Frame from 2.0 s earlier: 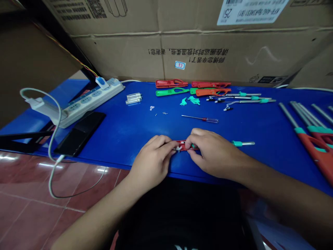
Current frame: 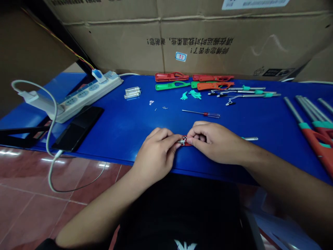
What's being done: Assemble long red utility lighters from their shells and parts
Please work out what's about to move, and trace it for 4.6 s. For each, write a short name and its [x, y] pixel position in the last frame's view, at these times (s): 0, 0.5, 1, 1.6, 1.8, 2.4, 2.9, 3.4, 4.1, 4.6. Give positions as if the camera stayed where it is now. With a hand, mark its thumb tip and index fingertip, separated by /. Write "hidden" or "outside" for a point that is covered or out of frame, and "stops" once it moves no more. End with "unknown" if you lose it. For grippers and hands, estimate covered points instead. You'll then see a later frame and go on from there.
left hand: [180, 144]/[185, 138] [180, 144]/[185, 139] [180, 144]/[185, 138] [181, 145]/[186, 139] [181, 146]/[186, 140] [181, 148]/[188, 140] [182, 147]/[185, 143] [176, 141]/[184, 139] [173, 132]/[177, 128] [179, 139]/[182, 137]
right hand: [188, 139]/[188, 144] [189, 138]/[188, 144] [188, 139]/[189, 145] [188, 139]/[190, 146] [191, 144]/[189, 148] [191, 145]/[191, 149] [204, 141]/[204, 134] [206, 145]/[209, 142] [211, 144]/[213, 141] [187, 138]/[188, 137]

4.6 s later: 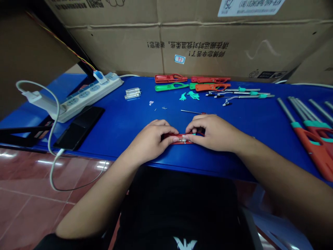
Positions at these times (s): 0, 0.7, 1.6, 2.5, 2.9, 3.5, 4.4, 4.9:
teal plastic trigger: hidden hidden hidden [192, 143] hidden hidden hidden [188, 137]
left hand: [178, 138]/[180, 136] [176, 137]/[178, 138] [178, 145]/[183, 143] [175, 144]/[180, 140] [176, 144]/[180, 142] [178, 146]/[182, 142] [178, 141]/[180, 137] [177, 148]/[176, 130]
right hand: [186, 137]/[187, 136] [190, 136]/[187, 135] [186, 141]/[187, 142] [191, 149]/[187, 139] [189, 144]/[185, 145] [188, 142]/[189, 144] [184, 138]/[186, 136] [188, 134]/[183, 132]

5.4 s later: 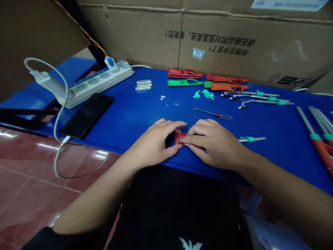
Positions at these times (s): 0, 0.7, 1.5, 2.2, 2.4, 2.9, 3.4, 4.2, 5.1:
red lighter shell with metal nozzle: [193, 140] [197, 140] [202, 140] [199, 138] [201, 138] [200, 138] [201, 138] [200, 139] [199, 139]
left hand: [180, 145]/[188, 126] [182, 144]/[183, 140] [196, 142]/[196, 141] [190, 139]/[192, 136] [192, 139]/[193, 137] [192, 138]/[196, 133] [193, 139]/[196, 136] [192, 140]/[196, 138] [194, 140]/[196, 139]
right hand: [189, 144]/[181, 143] [205, 128]/[201, 130] [206, 144]/[212, 150] [206, 144]/[204, 147] [206, 144]/[203, 143] [205, 143]/[202, 144] [210, 138]/[205, 140] [209, 139]/[206, 144] [204, 140]/[209, 147]

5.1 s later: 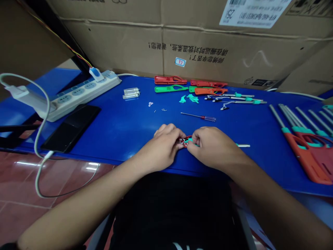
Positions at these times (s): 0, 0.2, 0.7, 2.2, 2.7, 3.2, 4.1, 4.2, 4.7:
left hand: [182, 143]/[184, 142] [181, 143]/[183, 142] [182, 144]/[185, 140] [182, 145]/[186, 142] [182, 146]/[186, 141] [181, 145]/[186, 142] [183, 147]/[191, 141] stops
right hand: [192, 142]/[197, 148] [192, 141]/[195, 147] [200, 137]/[197, 144] [195, 145]/[189, 143] [197, 144]/[190, 145] [197, 147]/[195, 147] [199, 149]/[194, 149] [199, 148]/[195, 149] [202, 150]/[190, 147]

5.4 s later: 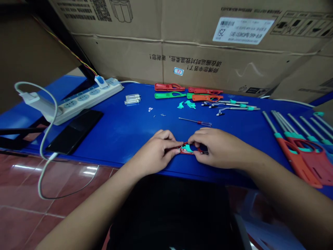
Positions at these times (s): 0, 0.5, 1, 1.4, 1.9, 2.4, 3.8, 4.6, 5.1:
teal plastic trigger: [188, 148] [190, 147] [197, 142] [189, 147] [198, 111] [205, 115] [203, 116] [206, 113] [206, 113]
teal plastic trigger: [181, 105] [181, 105] [181, 105] [181, 105] [181, 105] [185, 102] [188, 121] [198, 138] [210, 150]
left hand: [180, 150]/[187, 145] [179, 149]/[187, 144] [179, 150]/[186, 141] [184, 150]/[186, 146] [170, 101]/[169, 100] [184, 107]/[185, 104] [181, 120]/[182, 122] [190, 141]/[191, 143] [185, 156]/[196, 154]
right hand: [197, 151]/[190, 148] [197, 149]/[194, 150] [205, 141]/[206, 147] [199, 149]/[196, 153] [206, 111]/[203, 114] [209, 114]/[206, 109] [209, 117]/[207, 119] [205, 144]/[201, 143] [216, 157]/[211, 155]

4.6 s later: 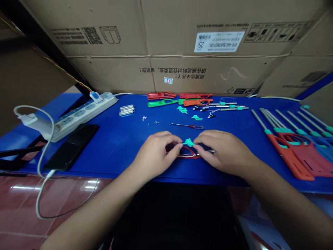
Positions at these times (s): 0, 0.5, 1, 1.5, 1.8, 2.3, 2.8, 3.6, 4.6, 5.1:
red lighter shell with metal nozzle: [182, 152] [182, 157] [183, 158] [183, 156] [181, 157] stops
teal plastic trigger: [188, 142] [202, 152] [198, 151] [192, 150] [183, 153] [186, 156] [186, 156] [198, 143] [200, 144] [185, 158]
left hand: [181, 146]/[183, 148] [179, 161]/[189, 159] [178, 162]/[192, 159] [181, 162]/[188, 161] [180, 164]/[187, 164] [179, 164]/[190, 161] [178, 164]/[187, 162] [179, 163]/[188, 161] [180, 167]/[187, 163] [177, 167]/[187, 164]
right hand: [196, 147]/[193, 147] [209, 159]/[204, 157] [206, 156]/[202, 154] [201, 154]/[198, 155] [190, 157]/[188, 160] [196, 163]/[194, 165] [195, 163]/[193, 165] [196, 162]/[193, 162] [208, 149]/[207, 149] [195, 161]/[194, 167]

